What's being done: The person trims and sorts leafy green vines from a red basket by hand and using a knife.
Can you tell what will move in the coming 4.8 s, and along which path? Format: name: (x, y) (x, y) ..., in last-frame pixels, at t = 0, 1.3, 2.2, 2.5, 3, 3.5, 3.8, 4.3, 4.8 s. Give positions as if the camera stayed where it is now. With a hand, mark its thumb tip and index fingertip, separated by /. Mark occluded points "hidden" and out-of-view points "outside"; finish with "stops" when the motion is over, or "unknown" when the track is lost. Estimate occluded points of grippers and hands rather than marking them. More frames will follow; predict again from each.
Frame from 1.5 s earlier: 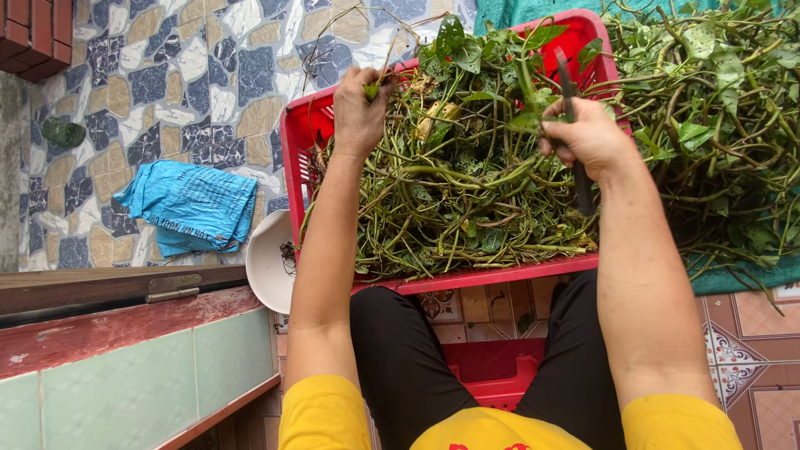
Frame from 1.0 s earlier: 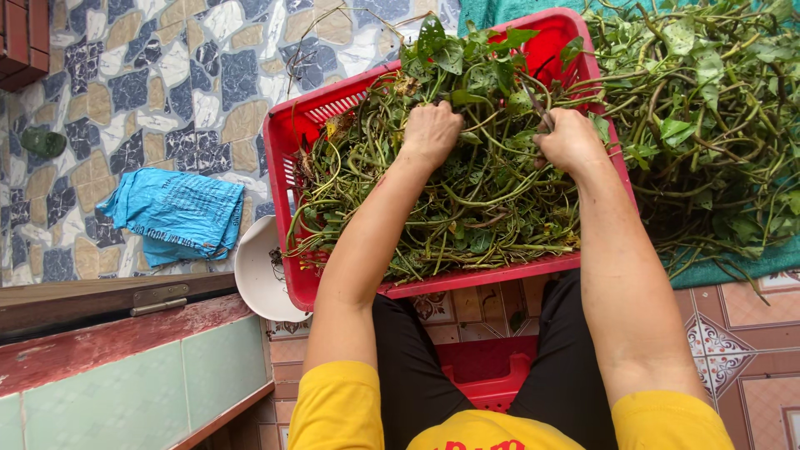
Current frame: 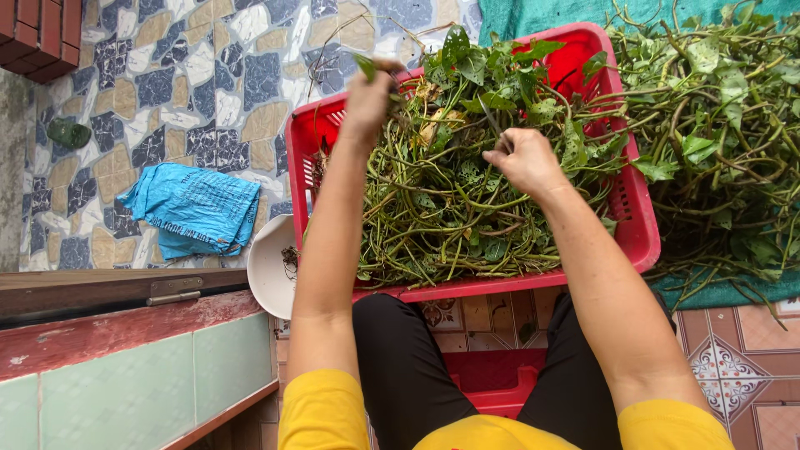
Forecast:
knife with black handle: (496, 129) (485, 117) (493, 119) (493, 120) (492, 121) (471, 135) (522, 158) (526, 130) (495, 131)
bunch of withered yellow leaves: (379, 77) (417, 121) (425, 86) (371, 38) (468, 129) (330, 67) (402, 68) (403, 97) (339, 113)
left hand: (388, 70)/(403, 72) (418, 125)/(420, 116) (429, 94)/(428, 87) (379, 59)/(380, 50) (465, 150)/(461, 123) (341, 69)/(339, 62) (406, 77)/(402, 73) (404, 105)/(405, 90) (344, 114)/(343, 107)
right hand: (486, 156)/(501, 160) (480, 136)/(488, 133) (489, 136)/(500, 138) (489, 137)/(499, 136) (489, 138)/(501, 136) (471, 147)/(482, 146) (493, 132)/(491, 130) (501, 124)/(501, 124) (481, 155)/(499, 157)

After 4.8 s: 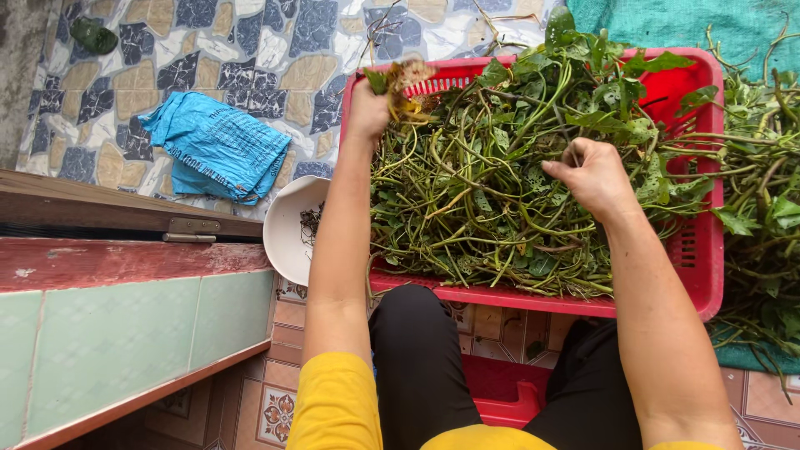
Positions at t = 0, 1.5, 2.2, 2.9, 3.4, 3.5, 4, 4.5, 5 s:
knife with black handle: (569, 144) (533, 158) (549, 157) (566, 185) (468, 164) (472, 163) (428, 200) (409, 187) (565, 143)
bunch of withered yellow leaves: (399, 85) (368, 79) (394, 88) (422, 118) (427, 178) (426, 168) (393, 168) (281, 183) (315, 210)
left hand: (405, 87)/(405, 79) (375, 102)/(365, 94) (406, 99)/(403, 93) (428, 143)/(433, 130) (432, 193)/(441, 172) (423, 182)/(423, 156) (401, 179)/(403, 160) (294, 193)/(286, 177) (421, 157)/(411, 126)
right hand: (546, 166)/(564, 172) (510, 170)/(512, 163) (522, 162)/(526, 161) (530, 158)/(535, 157) (464, 165)/(459, 149) (453, 167)/(448, 171) (388, 195)/(409, 158) (379, 191)/(389, 167) (578, 106)/(539, 111)

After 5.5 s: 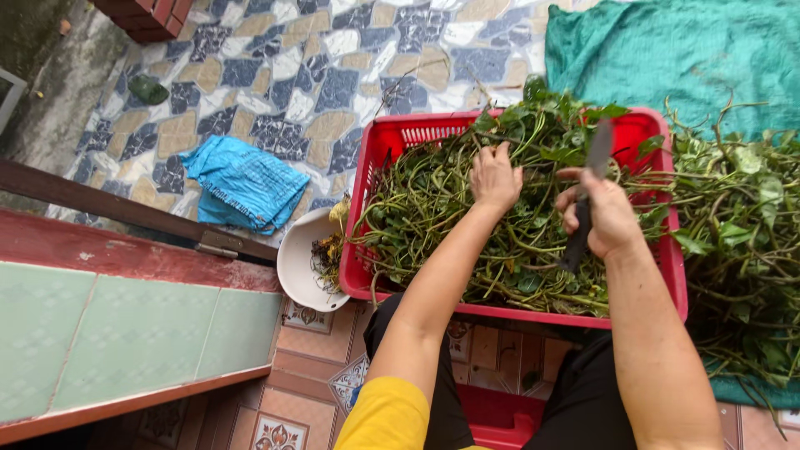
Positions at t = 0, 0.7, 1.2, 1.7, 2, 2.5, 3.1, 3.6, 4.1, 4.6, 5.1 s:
knife with black handle: (589, 194) (577, 186) (573, 180) (530, 167) (540, 174) (552, 189) (553, 194) (557, 186) (566, 181) (556, 191) (637, 180)
left hand: (525, 166)/(510, 139) (499, 161)/(527, 169) (516, 167)/(526, 155) (522, 175)/(532, 157) (518, 173)/(529, 159) (530, 172)/(530, 158) (515, 166)/(512, 162) (529, 180)/(536, 178) (518, 170)/(528, 173) (339, 207)/(337, 209) (523, 219)/(530, 216)
right hand: (585, 172)/(563, 178) (559, 181)/(554, 178) (557, 177)/(555, 162) (541, 182)/(549, 146) (548, 180)/(541, 153) (566, 170)/(536, 176) (569, 172)/(527, 169) (562, 189)/(544, 157) (573, 170)/(556, 149) (551, 174)/(548, 162) (634, 170)/(623, 159)

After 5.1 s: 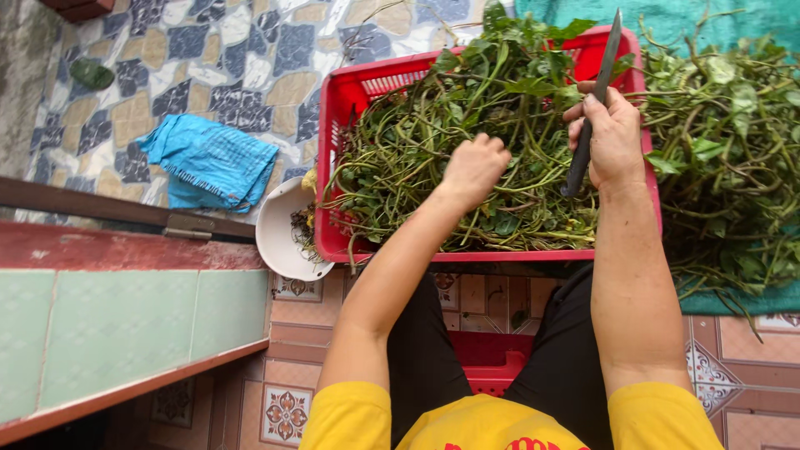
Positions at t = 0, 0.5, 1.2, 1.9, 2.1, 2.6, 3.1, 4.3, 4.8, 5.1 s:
knife with black handle: (595, 106) (640, 96) (587, 101) (551, 81) (551, 89) (663, 80) (584, 78) (625, 79) (656, 69) (749, 98)
vine with pale green leaves: hidden (542, 104) (535, 104) (503, 98) (516, 100) (581, 93) (518, 133) (609, 110) (582, 112) outside
left hand: (490, 164)/(497, 160) (506, 123)/(511, 119) (454, 99)/(456, 92) (436, 80)/(443, 70) (484, 101)/(495, 89) (512, 127)/(497, 94) (513, 118)/(523, 123) (541, 144)/(537, 145) (535, 131)/(532, 121) (524, 147)/(512, 141)
right hand: (590, 96)/(580, 86) (643, 84)/(624, 70) (613, 81)/(575, 77) (523, 121)/(532, 92) (530, 105)/(527, 107) (652, 64)/(630, 71) (598, 80)/(596, 46) (636, 63)/(651, 71) (623, 92)/(620, 101) (755, 73)/(790, 65)

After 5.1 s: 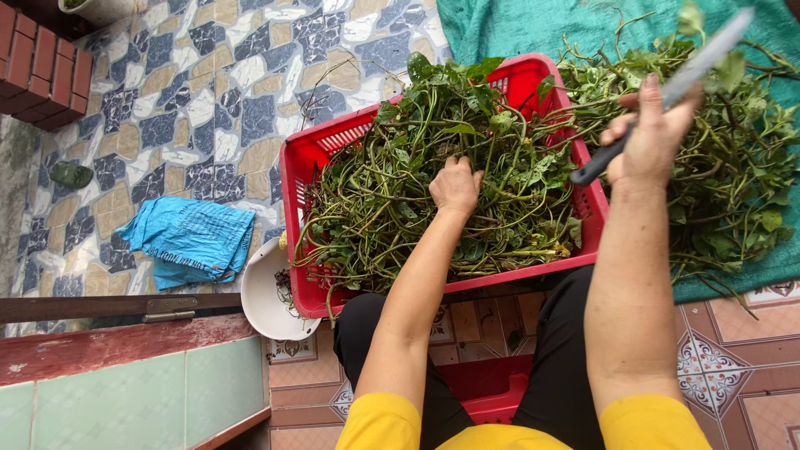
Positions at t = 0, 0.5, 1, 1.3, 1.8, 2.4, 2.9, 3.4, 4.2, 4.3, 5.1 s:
knife with black handle: (662, 100) (519, 126) (548, 121) (538, 104) (500, 138) (502, 136) (526, 114) (507, 119) (671, 88) (666, 87) (505, 109)
thin leafy vine: hidden (477, 125) (497, 148) (495, 155) (482, 144) (469, 140) (504, 153) (485, 169) hidden hidden hidden
long thick vine stem: hidden hidden hidden hidden hidden hidden hidden hidden (395, 70) (390, 63) (484, 128)
left hand: (479, 171)/(467, 166) (462, 168)/(472, 166) (483, 165)/(465, 144) (467, 161)/(465, 151) (471, 157)/(458, 144) (434, 144)/(428, 149) (494, 168)/(499, 168) (484, 165)/(497, 168) (395, 93)/(398, 90) (389, 72)/(394, 70) (447, 152)/(438, 137)
right hand: (659, 79)/(691, 66) (537, 114)/(506, 116) (524, 142)/(522, 142) (521, 122)/(543, 120) (500, 136)/(502, 155) (518, 128)/(510, 153) (529, 111)/(543, 118) (489, 149)/(486, 144) (643, 83)/(669, 59) (639, 80)/(648, 61) (518, 121)/(528, 123)

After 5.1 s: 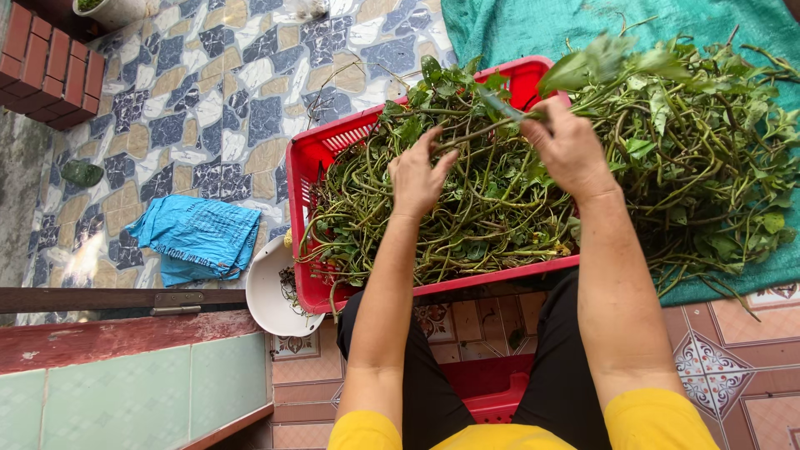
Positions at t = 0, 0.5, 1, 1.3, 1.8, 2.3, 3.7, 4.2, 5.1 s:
knife with black handle: (510, 110) (698, 62) (505, 107) (534, 113) (580, 66) (583, 110) (502, 128) (510, 113) (466, 143)
long thick vine stem: (490, 129) (519, 124) (503, 120) (488, 120) (550, 120) (512, 105) (479, 94) (487, 115) (482, 100)
left hand: (453, 152)/(444, 137) (479, 151)/(482, 144) (492, 127)/(496, 119) (452, 144)/(460, 145) (539, 146)/(527, 150) (506, 121)/(503, 113) (445, 145)/(449, 136) (451, 149)/(455, 143) (445, 151)/(456, 158)
right hand: (523, 121)/(533, 123) (712, 68)/(736, 59) (521, 109)/(523, 106) (527, 112)/(524, 118) (584, 81)/(586, 88) (602, 80)/(581, 96) (513, 144)/(530, 113) (511, 128)/(547, 62) (465, 156)/(456, 116)

